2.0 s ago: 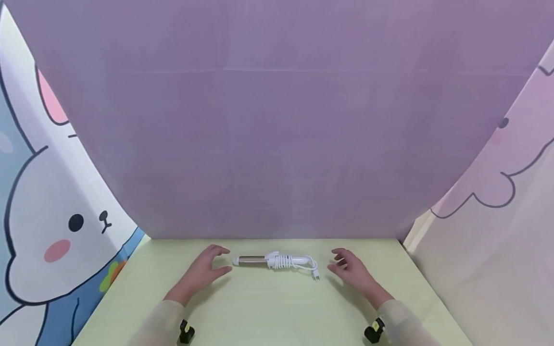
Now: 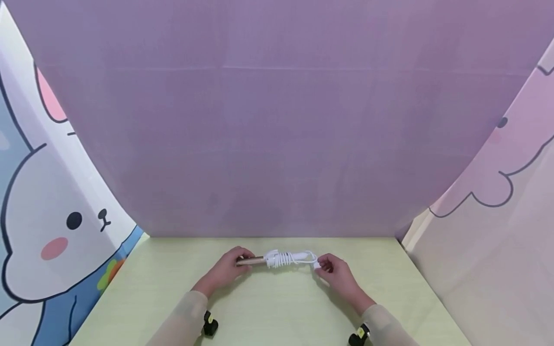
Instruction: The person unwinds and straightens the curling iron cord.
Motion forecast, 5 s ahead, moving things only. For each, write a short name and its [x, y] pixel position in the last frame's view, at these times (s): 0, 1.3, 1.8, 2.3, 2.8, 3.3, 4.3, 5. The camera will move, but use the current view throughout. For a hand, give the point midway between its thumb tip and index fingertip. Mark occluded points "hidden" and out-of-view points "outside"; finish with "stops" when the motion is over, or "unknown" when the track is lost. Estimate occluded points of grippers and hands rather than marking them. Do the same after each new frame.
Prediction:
white curling iron with cord: [276, 259] [275, 262] [275, 265] [276, 268] stops
right hand: [315, 268] [312, 261] [308, 265] [304, 268] stops

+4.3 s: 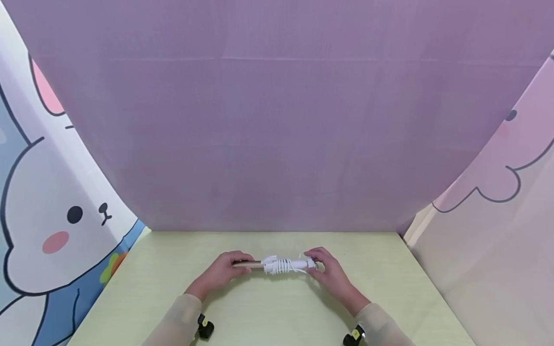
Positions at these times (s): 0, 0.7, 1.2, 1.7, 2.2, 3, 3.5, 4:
white curling iron with cord: [275, 265] [276, 266] [272, 266] [271, 266] [266, 253] [270, 266] [269, 260] [266, 250]
left hand: [252, 267] [253, 267] [249, 267] [247, 266] [242, 258] [247, 266] [246, 261] [244, 255]
right hand: [304, 263] [305, 263] [308, 258] [312, 257] [309, 267] [316, 252] [314, 260] [309, 277]

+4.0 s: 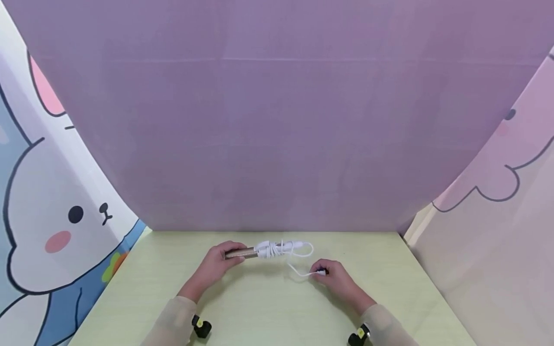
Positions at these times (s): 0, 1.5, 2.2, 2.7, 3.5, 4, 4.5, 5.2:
right hand: [309, 276] [303, 265] [311, 251] [309, 258] [304, 268] [313, 249] [313, 248] [309, 273]

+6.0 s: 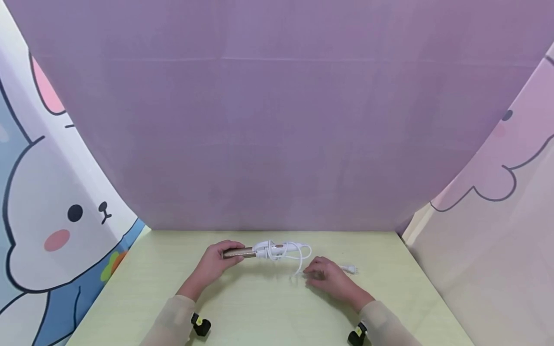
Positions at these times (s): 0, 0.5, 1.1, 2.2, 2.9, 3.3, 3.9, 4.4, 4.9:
right hand: [303, 280] [298, 275] [304, 265] [311, 258] [304, 271] [306, 256] [312, 244] [309, 262] [303, 278]

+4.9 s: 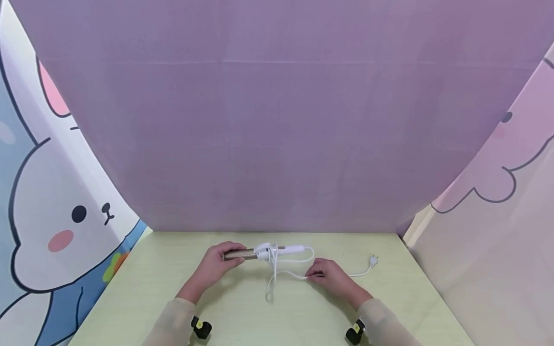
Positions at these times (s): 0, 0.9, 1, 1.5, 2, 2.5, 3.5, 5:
right hand: [305, 279] [293, 280] [289, 282] [273, 289] [276, 283] [290, 257] [300, 250] [277, 260]

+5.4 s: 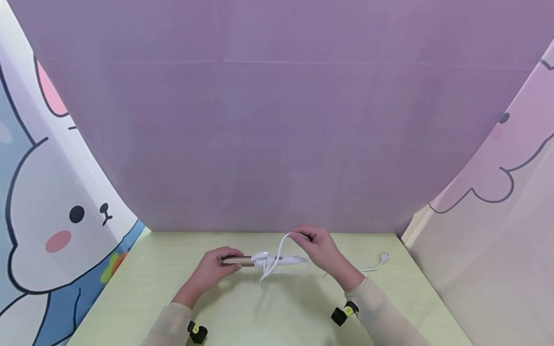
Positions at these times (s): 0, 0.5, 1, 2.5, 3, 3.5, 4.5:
right hand: [287, 237] [296, 219] [302, 229] [300, 259] [306, 246] [310, 255] [278, 268]

